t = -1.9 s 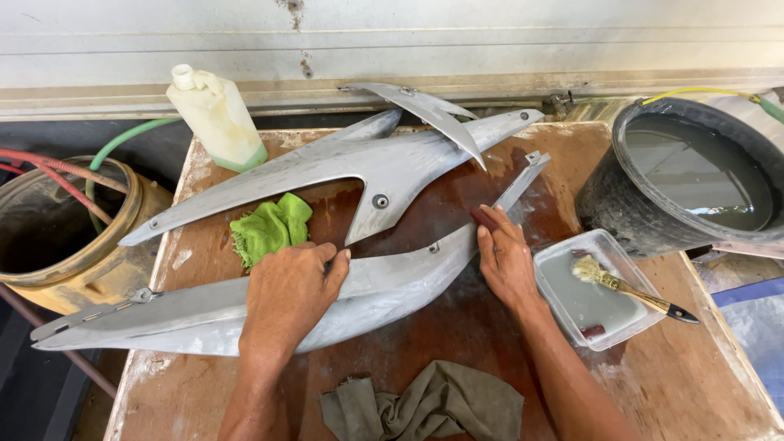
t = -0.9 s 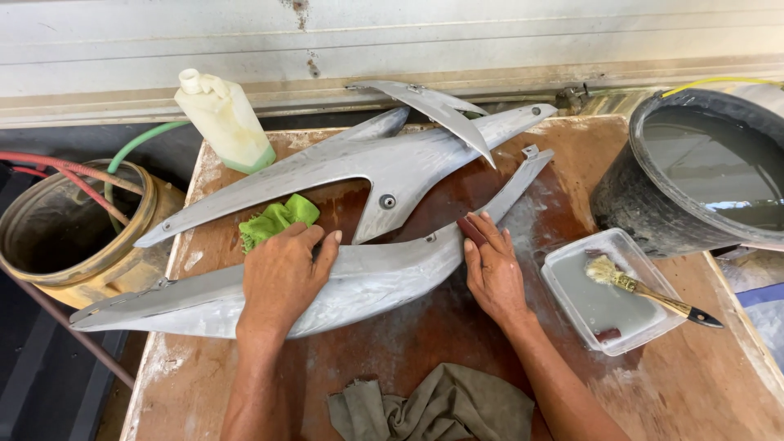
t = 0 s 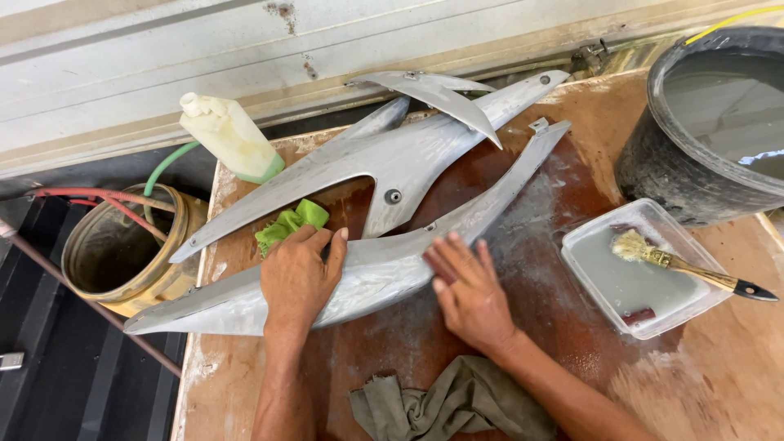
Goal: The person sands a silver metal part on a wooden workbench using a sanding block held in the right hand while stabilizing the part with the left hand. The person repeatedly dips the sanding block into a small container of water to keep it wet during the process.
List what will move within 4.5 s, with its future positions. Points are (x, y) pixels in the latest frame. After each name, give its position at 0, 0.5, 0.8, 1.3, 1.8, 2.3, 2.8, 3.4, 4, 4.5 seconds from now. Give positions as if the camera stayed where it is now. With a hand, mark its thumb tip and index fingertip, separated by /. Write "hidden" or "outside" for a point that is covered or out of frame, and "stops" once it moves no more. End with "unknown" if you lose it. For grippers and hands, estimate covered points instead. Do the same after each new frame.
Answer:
dark red sanding block: (441, 265) (438, 270) (438, 279) (458, 263) (447, 282) (466, 260) (445, 278) (456, 259) (445, 262) (436, 269)
right hand: (438, 280)/(428, 252) (437, 283)/(427, 257) (433, 291)/(423, 264) (455, 276)/(446, 250) (443, 293)/(433, 268) (464, 272)/(454, 249) (440, 289)/(429, 267) (451, 271)/(444, 251) (443, 275)/(433, 252) (431, 282)/(422, 261)

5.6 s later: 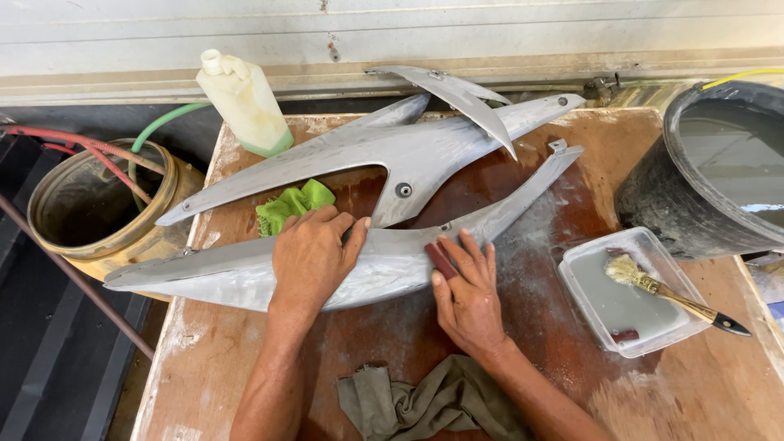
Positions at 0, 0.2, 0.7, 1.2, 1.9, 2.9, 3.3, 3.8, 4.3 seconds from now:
long curved silver fairing panel: (382, 262) (380, 262) (379, 260) (375, 259) (371, 258) (366, 255) (368, 251) (365, 256) (374, 262)
dark red sanding block: (441, 261) (426, 268) (447, 266) (470, 254) (474, 253) (478, 249) (463, 261) (470, 248) (463, 239)
left hand: (365, 223)/(351, 232) (365, 224)/(350, 233) (364, 221)/(351, 230) (365, 221)/(351, 230) (364, 218)/(350, 230) (426, 268)/(406, 226) (431, 268)/(414, 224) (440, 269)/(419, 221) (439, 276)/(421, 227)
right hand: (434, 274)/(430, 248) (421, 280)/(413, 252) (441, 277)/(433, 251) (464, 266)/(458, 241) (468, 266)/(463, 239) (472, 263)/(468, 235) (456, 276)/(452, 248) (464, 262)/(460, 233) (459, 253)/(452, 232)

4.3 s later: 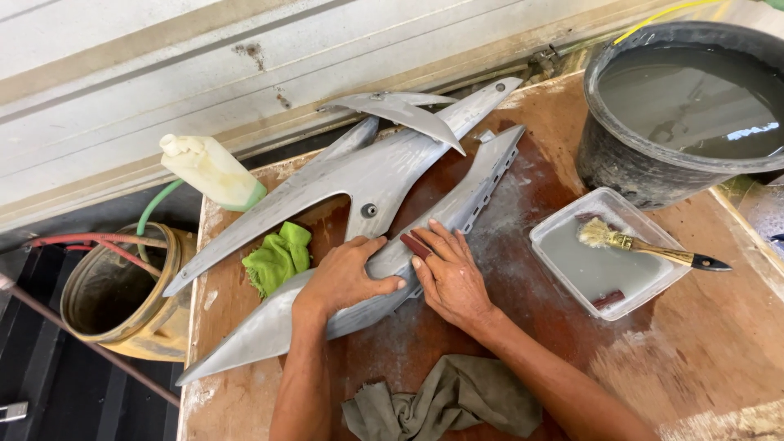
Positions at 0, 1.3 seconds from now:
left hand: (401, 285)/(383, 243) (577, 286)/(553, 296)
right hand: (414, 261)/(406, 242) (590, 284)/(594, 281)

